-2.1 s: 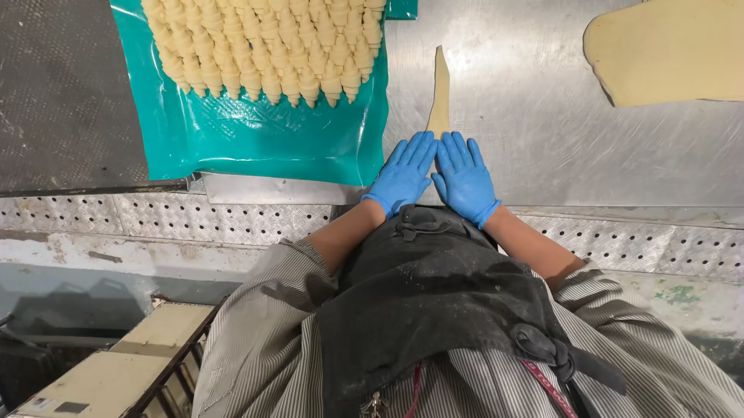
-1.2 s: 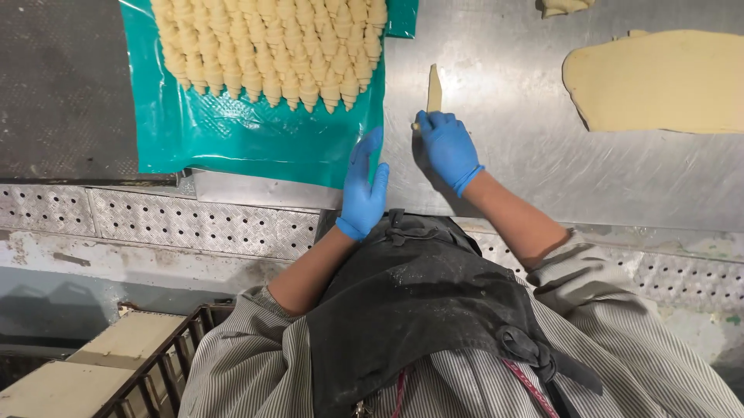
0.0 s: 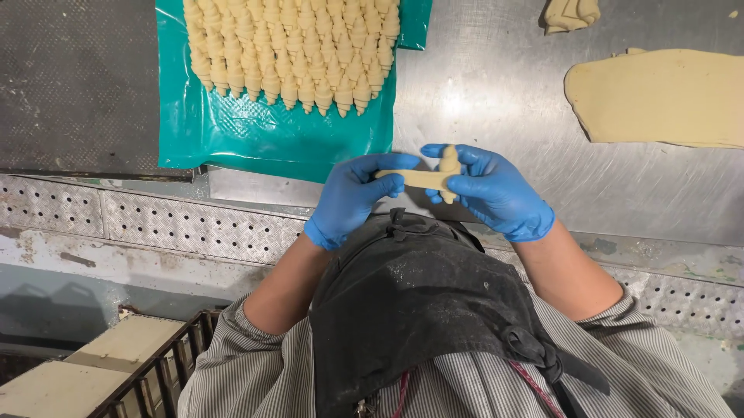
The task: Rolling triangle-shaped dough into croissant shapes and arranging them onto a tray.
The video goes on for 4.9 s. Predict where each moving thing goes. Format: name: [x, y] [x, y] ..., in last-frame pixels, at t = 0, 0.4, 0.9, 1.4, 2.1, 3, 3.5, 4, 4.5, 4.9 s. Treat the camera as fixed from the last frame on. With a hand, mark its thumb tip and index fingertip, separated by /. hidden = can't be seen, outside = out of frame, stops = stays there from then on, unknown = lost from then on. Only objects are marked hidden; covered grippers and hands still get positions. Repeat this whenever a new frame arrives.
croissant dough triangle: [439, 176] [438, 173] [417, 172] [408, 107] [371, 90] stops
croissant dough triangle: hidden hidden hidden hidden hidden [499, 98] [441, 150] [420, 144] stops
croissant dough triangle: hidden hidden hidden hidden [603, 25] [495, 72] stops
left hand: [403, 181]/[413, 165] [394, 172]/[405, 157] [400, 168]/[408, 154] [400, 115]/[385, 62] [405, 132]/[386, 79] [478, 90]/[513, 102] [428, 169]/[439, 167] [431, 209]/[436, 171] [405, 188]/[412, 168] [407, 183]/[412, 174]
right hand: [448, 180]/[432, 154] [449, 175]/[436, 151] [425, 177]/[408, 153] [405, 117]/[418, 108] [618, 26]/[650, 2] [512, 127]/[507, 105] [454, 118]/[435, 122] [415, 135]/[409, 137] [429, 156]/[425, 140] [429, 184]/[428, 172]

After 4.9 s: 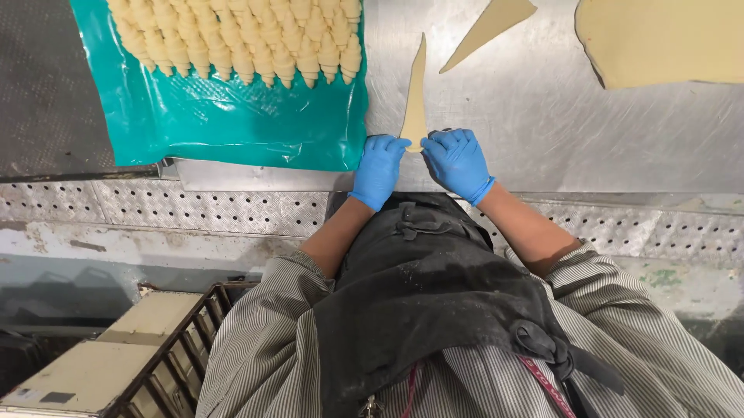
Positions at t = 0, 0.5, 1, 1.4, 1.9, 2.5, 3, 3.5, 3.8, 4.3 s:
croissant dough triangle: [415, 110] [417, 104] [420, 99] [409, 94] [399, 157] [272, 163] [135, 146] [127, 69] [121, 45] [123, 71]
croissant dough triangle: [494, 23] [494, 23] [494, 23] [494, 23] [494, 23] [494, 23] [494, 23] [494, 23] [494, 23] [487, 10]
left hand: [402, 153]/[406, 143] [413, 170]/[406, 132] [415, 157]/[407, 117] [385, 155]/[376, 125] [369, 165]/[373, 145] [262, 158]/[270, 141] [182, 138]/[193, 118] [124, 87]/[99, 61] [212, 106]/[163, 63] [211, 99]/[163, 60]
right hand: [426, 153]/[423, 141] [419, 169]/[424, 132] [419, 173]/[413, 147] [411, 112]/[405, 90] [423, 138]/[400, 121] [312, 155]/[296, 124] [193, 147]/[189, 124] [164, 72]/[172, 60] [182, 57]/[182, 45] outside

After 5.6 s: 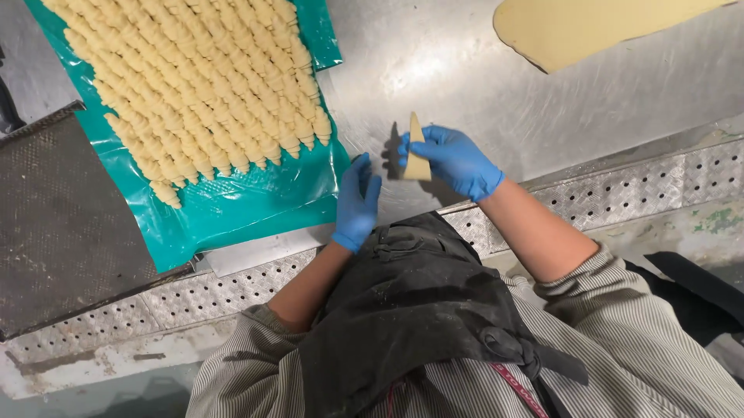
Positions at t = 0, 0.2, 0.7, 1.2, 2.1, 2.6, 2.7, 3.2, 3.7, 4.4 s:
croissant dough triangle: [416, 156] [402, 142] [400, 143] [392, 140] [382, 139] [372, 168] [374, 169] [377, 200] [346, 213] [170, 240]
left hand: [382, 178]/[368, 156] [421, 208]/[425, 168] [407, 200]/[408, 167] [386, 196]/[396, 172] [372, 162]/[346, 131] [376, 172]/[369, 144] [379, 176]/[383, 158] [359, 193]/[365, 175] [359, 198]/[361, 182] [260, 209]/[263, 194]
right hand: [413, 144]/[403, 140] [400, 135]/[394, 133] [408, 131]/[408, 119] [409, 203]/[400, 179] [394, 194]/[386, 164] [398, 149]/[385, 136] [407, 144]/[393, 134] [413, 176]/[391, 154] [382, 195]/[366, 174] [260, 212]/[254, 195]

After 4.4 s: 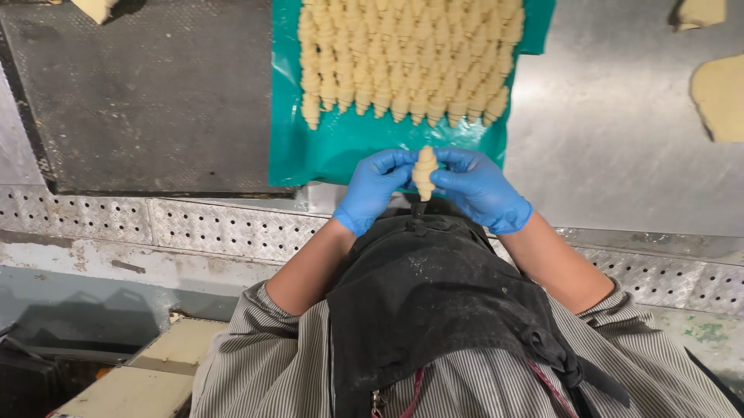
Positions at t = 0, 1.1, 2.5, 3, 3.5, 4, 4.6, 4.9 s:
croissant dough triangle: [425, 173] [322, 95] [373, 103] stops
croissant dough triangle: hidden hidden outside [636, 100] [676, 139] [580, 156] [541, 136] [541, 119]
croissant dough triangle: hidden hidden outside [635, 91] [618, 1] stops
left hand: [411, 170]/[419, 157] [345, 124]/[315, 92] [473, 165]/[447, 131] [610, 114]/[606, 102] [602, 29]/[569, 62] [573, 154]/[575, 112] [536, 199]/[551, 161] [527, 213]/[544, 170]
right hand: [437, 174]/[421, 155] [354, 121]/[356, 113] outside [668, 96]/[668, 87] [700, 149]/[702, 136] [615, 121]/[582, 125] [538, 125]/[525, 131] [552, 73]/[543, 77]

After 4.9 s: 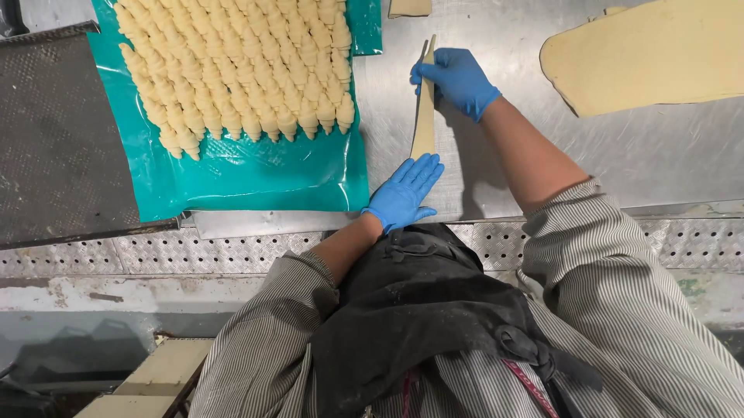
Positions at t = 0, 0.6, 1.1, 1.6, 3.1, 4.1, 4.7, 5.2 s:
croissant dough triangle: [424, 116] [434, 127] [440, 126] [425, 131] [138, 346] outside [29, 119] [190, 98]
left hand: [435, 212]/[440, 166] [410, 169]/[420, 159] [412, 177]/[412, 140] [392, 167]/[374, 132] [346, 192]/[355, 176] [219, 138]/[200, 119] [249, 129]/[212, 102] [396, 59]/[390, 17]
right hand: [420, 69]/[416, 73] [430, 174]/[429, 165] [414, 191]/[419, 156] [418, 140]/[414, 123] [388, 186]/[372, 162] [250, 157]/[249, 141] [266, 140]/[262, 129] [424, 144]/[418, 137]

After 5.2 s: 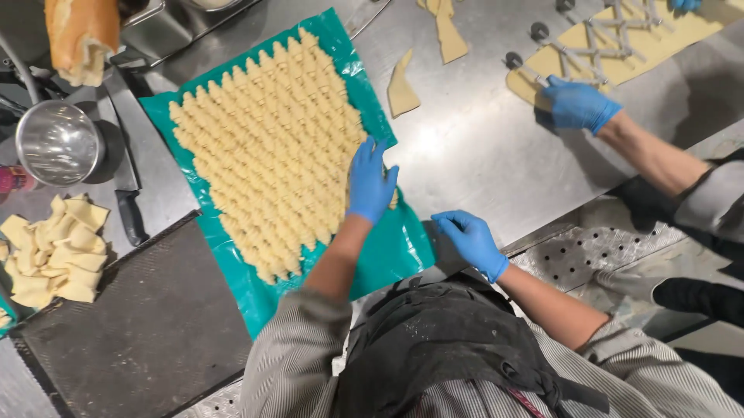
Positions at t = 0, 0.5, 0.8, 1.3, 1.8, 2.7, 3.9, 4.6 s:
croissant dough triangle: [401, 89] [379, 100] [398, 124] [423, 172] [469, 157] [435, 203] [416, 202] [413, 196]
croissant dough triangle: hidden hidden hidden [415, 166] [395, 168] [354, 124] hidden hidden
left hand: [397, 167]/[383, 142] [384, 120]/[372, 113] [398, 134]/[390, 129] [424, 186]/[418, 176] [388, 173]/[396, 162] [437, 203]/[453, 196] [428, 244]/[425, 233] [429, 250]/[422, 220]
right hand: [442, 223]/[436, 219] [472, 215]/[464, 210] [458, 177]/[452, 164] [437, 179]/[428, 175] [507, 151]/[495, 149] [447, 170]/[430, 181] [437, 240]/[432, 224] [434, 252]/[430, 220]

